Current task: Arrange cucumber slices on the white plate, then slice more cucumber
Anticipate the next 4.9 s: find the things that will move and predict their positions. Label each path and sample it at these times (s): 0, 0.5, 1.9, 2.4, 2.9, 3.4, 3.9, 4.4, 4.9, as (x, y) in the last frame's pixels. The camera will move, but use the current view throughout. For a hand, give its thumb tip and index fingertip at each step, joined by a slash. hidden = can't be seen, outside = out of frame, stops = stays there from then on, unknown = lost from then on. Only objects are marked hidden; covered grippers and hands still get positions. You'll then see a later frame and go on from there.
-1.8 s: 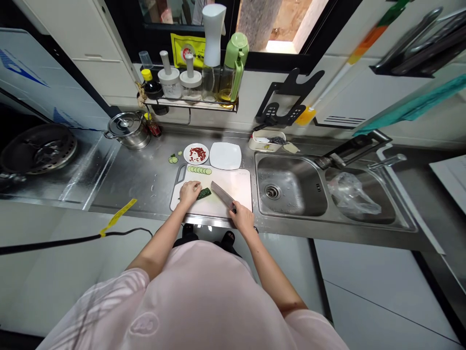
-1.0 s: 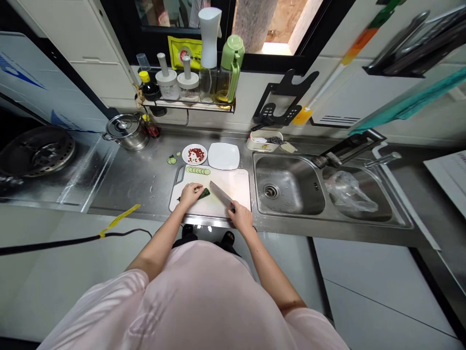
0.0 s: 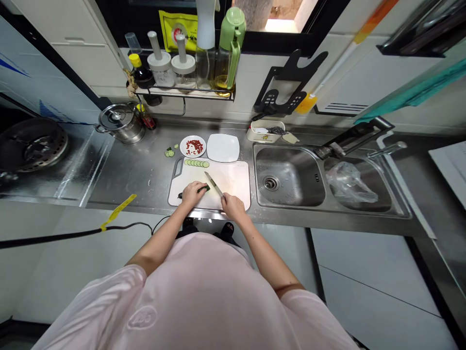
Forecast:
kitchen knife: (215, 186) (212, 187) (206, 182) (211, 187) (206, 182) stops
right hand: (223, 198)/(224, 199) (219, 199)/(220, 201) (214, 192)/(213, 192) (218, 199)/(218, 200) (213, 192)/(213, 192) (217, 198)/(217, 200) (215, 194)/(215, 195) stops

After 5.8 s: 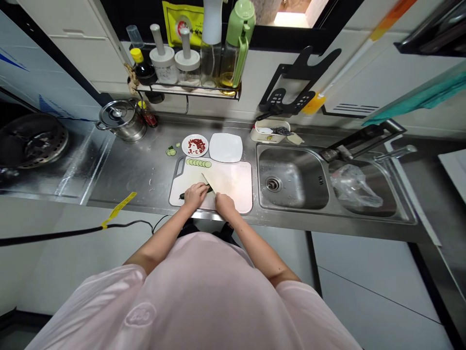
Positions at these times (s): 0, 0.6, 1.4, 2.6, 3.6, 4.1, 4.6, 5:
kitchen knife: (210, 187) (210, 186) (208, 184) (211, 187) (219, 197) (223, 190) stops
left hand: (207, 190)/(210, 189) (207, 190)/(209, 189) (207, 190)/(209, 189) (208, 189)/(210, 188) (207, 189)/(209, 187) (205, 185)/(207, 184) (202, 180)/(203, 179) (216, 180)/(216, 174)
right hand: (219, 198)/(217, 199) (218, 198)/(217, 198) (217, 197)/(215, 195) (220, 201)/(218, 200) (227, 210)/(226, 211) (232, 204)/(231, 202) (228, 200)/(231, 194) (229, 201)/(232, 191)

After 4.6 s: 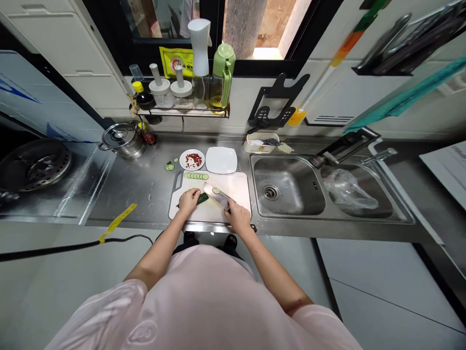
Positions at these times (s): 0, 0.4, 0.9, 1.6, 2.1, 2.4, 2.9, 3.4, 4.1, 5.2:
kitchen knife: (221, 198) (222, 201) (224, 203) (233, 197) (233, 195) (237, 194) stops
dark green cucumber: (194, 201) (194, 200) (194, 200) (194, 200) (194, 200) (194, 199) (194, 200) (168, 187) (164, 190) (165, 192)
round cucumber slice: (216, 191) (216, 192) (216, 191) (208, 177) stops
left hand: (199, 192)/(201, 191) (213, 192)/(213, 185) (214, 190)/(214, 190) (205, 176)/(205, 177) (206, 175)/(206, 176) (210, 190)/(206, 186) (199, 206)/(200, 196) (176, 187)/(169, 182) (173, 188)/(164, 184) (209, 178)/(209, 175)
right hand: (226, 210)/(229, 204) (227, 212)/(229, 202) (230, 213)/(232, 207) (239, 210)/(239, 208) stops

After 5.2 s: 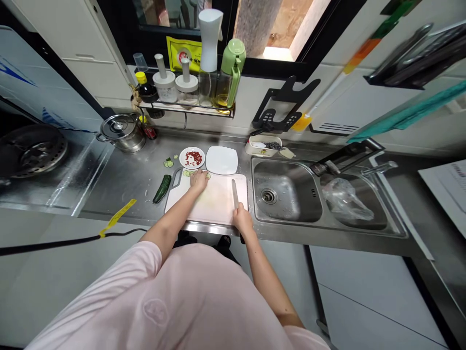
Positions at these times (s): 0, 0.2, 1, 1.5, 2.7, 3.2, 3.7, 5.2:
kitchen knife: (235, 195) (235, 195) (210, 201) (208, 201) stops
round cucumber slice: (208, 176) (207, 177) (197, 189) stops
left hand: (208, 177)/(208, 174) (206, 177)/(207, 177) (193, 187)/(193, 185) stops
right hand: (238, 210)/(237, 208) (237, 210)/(237, 208) (220, 214)/(219, 212) (218, 215)/(216, 213) (218, 210)/(214, 209) stops

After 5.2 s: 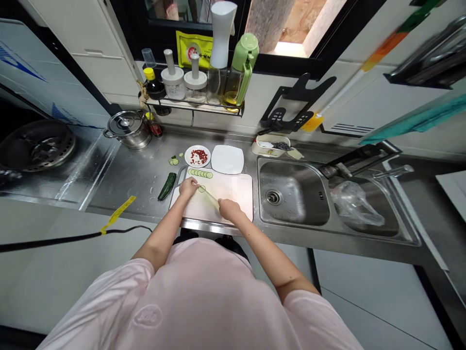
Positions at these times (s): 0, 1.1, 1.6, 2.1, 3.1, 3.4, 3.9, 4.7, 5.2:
kitchen knife: (211, 196) (241, 197) (243, 196) (242, 195) (241, 195) (241, 194) (241, 195) (215, 204) (215, 203)
round cucumber slice: (202, 189) (203, 188) (203, 188) (193, 179) stops
round cucumber slice: (210, 175) (210, 175) (210, 175) (210, 175) (210, 174) (210, 177) (205, 185) stops
left hand: (199, 185)/(196, 184) (201, 188)/(201, 184) (200, 188)/(200, 187) (189, 180)/(191, 179) (209, 177)/(210, 172) (209, 177)/(208, 175) (204, 187)/(202, 184) (204, 192)/(203, 187) (204, 191)/(203, 187)
right hand: (222, 208)/(219, 206) (243, 209)/(244, 210) (245, 208)/(245, 210) (245, 208)/(245, 210) (244, 208)/(243, 208) (244, 208)/(244, 208) (244, 207)/(243, 207) (223, 218)/(222, 217) (224, 218)/(222, 217)

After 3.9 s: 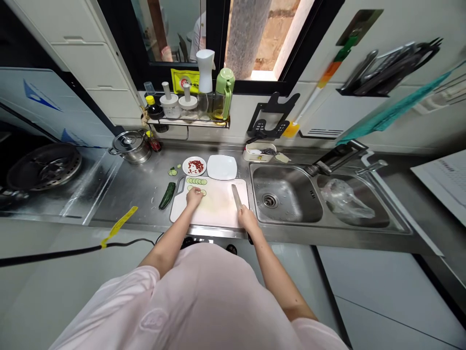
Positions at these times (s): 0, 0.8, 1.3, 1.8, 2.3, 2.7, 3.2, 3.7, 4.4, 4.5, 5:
kitchen knife: (237, 198) (213, 208) (213, 208) (213, 207) (210, 203) (210, 203) (210, 202) (214, 206) (210, 202) stops
right hand: (241, 210)/(240, 210) (222, 221)/(221, 220) (223, 221)/(221, 221) (224, 221)/(222, 220) (221, 216)/(218, 214) (220, 214)/(217, 213) (220, 214)/(217, 213) (225, 220)/(223, 219) (221, 215)/(218, 214) stops

